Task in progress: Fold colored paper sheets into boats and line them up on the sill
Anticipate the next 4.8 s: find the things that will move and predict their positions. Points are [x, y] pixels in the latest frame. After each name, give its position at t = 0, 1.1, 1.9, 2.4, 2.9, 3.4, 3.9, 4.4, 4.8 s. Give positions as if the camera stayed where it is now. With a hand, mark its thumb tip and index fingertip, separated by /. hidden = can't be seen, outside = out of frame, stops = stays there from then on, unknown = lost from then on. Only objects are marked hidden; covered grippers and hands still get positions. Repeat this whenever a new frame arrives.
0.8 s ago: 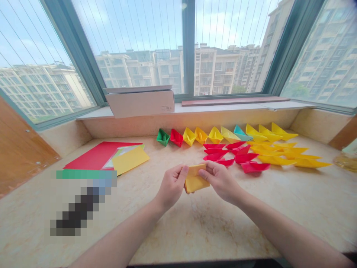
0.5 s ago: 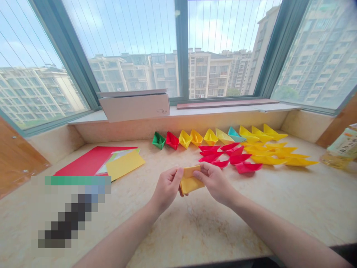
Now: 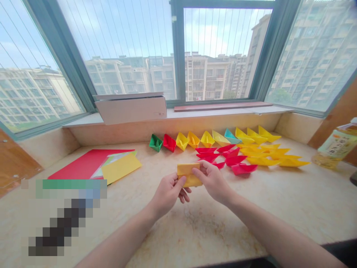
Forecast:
folded yellow paper: [189, 175] [189, 177] [186, 177] [186, 173] [189, 176] [190, 186] [188, 186] [186, 178] [187, 182]
left hand: [188, 176]/[188, 183] [186, 174]/[186, 178] [179, 171]/[184, 179] [185, 172]/[184, 174] [189, 180]/[187, 179] [192, 189]/[195, 192] [192, 190]/[193, 195] [189, 183]/[190, 190] [192, 186]/[192, 194]
right hand: [192, 169]/[192, 169] [188, 177]/[188, 174] [194, 180]/[185, 175] [194, 172]/[189, 166] [194, 171]/[191, 173] [191, 184]/[190, 186] [194, 186]/[188, 183] [192, 176]/[195, 183] [192, 176]/[196, 183]

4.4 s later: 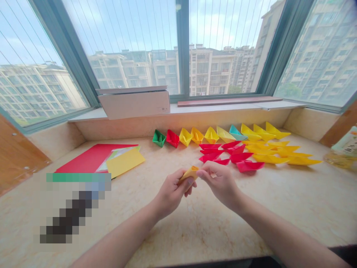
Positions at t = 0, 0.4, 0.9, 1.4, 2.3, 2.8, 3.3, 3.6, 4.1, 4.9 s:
folded yellow paper: [190, 174] [191, 178] [188, 176] [190, 179] [192, 175] [192, 167] [192, 167] [193, 170] stops
left hand: [193, 179]/[194, 186] [195, 182]/[195, 190] [196, 180]/[194, 188] [196, 186]/[196, 192] [199, 181]/[196, 191] [193, 173]/[194, 182] [192, 171]/[194, 180] [193, 174]/[193, 184] [193, 174]/[191, 185] [193, 173]/[197, 178]
right hand: [196, 172]/[199, 179] [197, 172]/[200, 179] [195, 176]/[197, 173] [195, 178]/[195, 176] [199, 166]/[197, 168] [201, 162]/[200, 173] [199, 163]/[201, 175] [200, 164]/[199, 173] [200, 165]/[200, 178] [195, 179]/[190, 179]

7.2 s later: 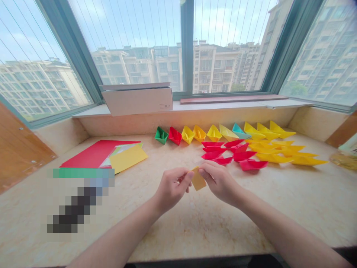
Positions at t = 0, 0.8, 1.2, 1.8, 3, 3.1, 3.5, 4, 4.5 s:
folded yellow paper: [198, 179] [194, 174] [194, 165] [195, 174] [195, 178] [195, 179] [195, 173] [193, 169] [193, 166]
left hand: [194, 173]/[192, 187] [191, 168]/[189, 179] [189, 166]/[192, 172] [194, 175]/[198, 176] [189, 173]/[195, 174] [191, 173]/[195, 173] [195, 173]/[198, 178] [192, 168]/[194, 175] [191, 166]/[195, 166]
right hand: [200, 171]/[202, 180] [198, 168]/[197, 174] [199, 168]/[197, 157] [200, 174]/[199, 171] [198, 172]/[203, 178] [198, 171]/[204, 178] [198, 167]/[200, 173] [196, 169]/[199, 177] [196, 168]/[195, 160]

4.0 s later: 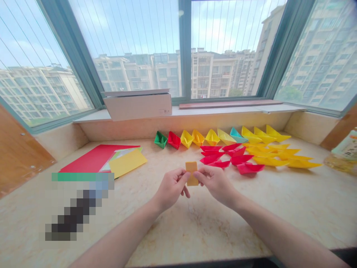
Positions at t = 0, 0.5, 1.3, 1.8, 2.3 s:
left hand: [191, 172]/[193, 179] [189, 170]/[193, 170] [192, 176]/[189, 164] [187, 171]/[186, 161] [182, 166]/[184, 163]
right hand: [194, 173]/[198, 181] [195, 172]/[193, 164] [192, 175]/[193, 161] [195, 172]/[192, 158] [200, 170]/[194, 163]

